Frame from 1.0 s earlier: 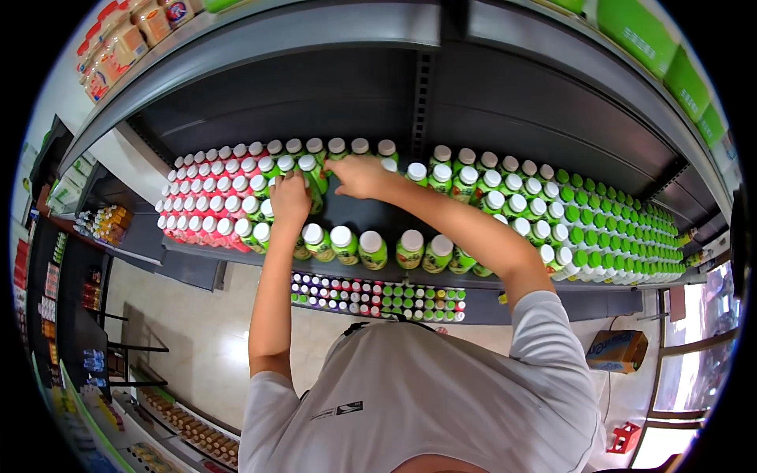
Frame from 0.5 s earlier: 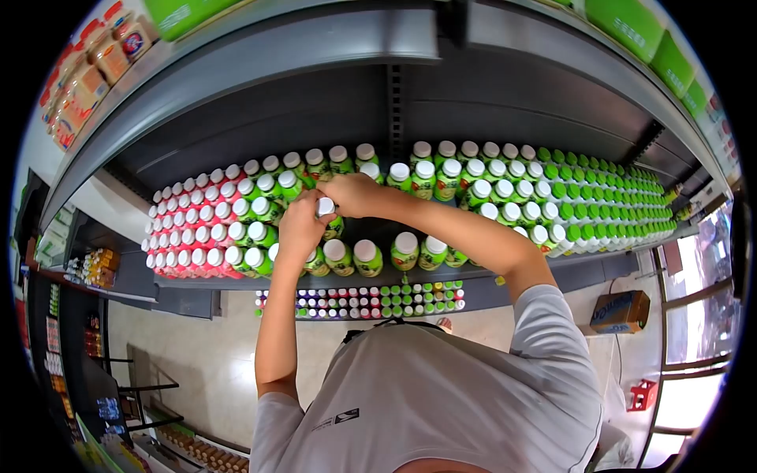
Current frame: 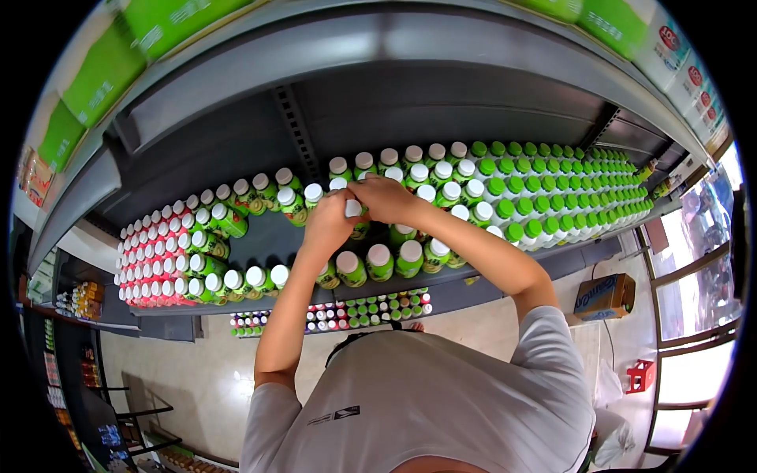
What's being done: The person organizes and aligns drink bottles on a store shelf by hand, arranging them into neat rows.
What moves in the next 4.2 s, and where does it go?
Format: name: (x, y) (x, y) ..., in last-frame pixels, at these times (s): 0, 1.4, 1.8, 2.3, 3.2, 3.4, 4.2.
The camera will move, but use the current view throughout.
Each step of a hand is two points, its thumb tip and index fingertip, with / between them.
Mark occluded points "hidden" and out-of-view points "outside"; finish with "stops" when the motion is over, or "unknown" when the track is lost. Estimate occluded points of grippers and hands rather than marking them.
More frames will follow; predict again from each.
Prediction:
green drink bottle with white cap: (228, 219) (231, 227) (309, 231) (369, 234) (373, 234) (367, 237) hidden
green drink bottle with white cap: (209, 244) (209, 244) (209, 244) (209, 244) (209, 244) (209, 244) (233, 243)
left hand: (363, 218)/(352, 200) (230, 230)/(222, 216) (315, 232)/(297, 210) (371, 230)/(356, 231) (356, 250)/(347, 227) (276, 235)/(266, 222) (227, 242)/(217, 231)
right hand: (365, 216)/(354, 195) (232, 225)/(230, 208) (307, 232)/(301, 213) (379, 237)/(372, 226) (378, 233)/(361, 219) (311, 241)/(298, 229) (240, 247)/(239, 233)

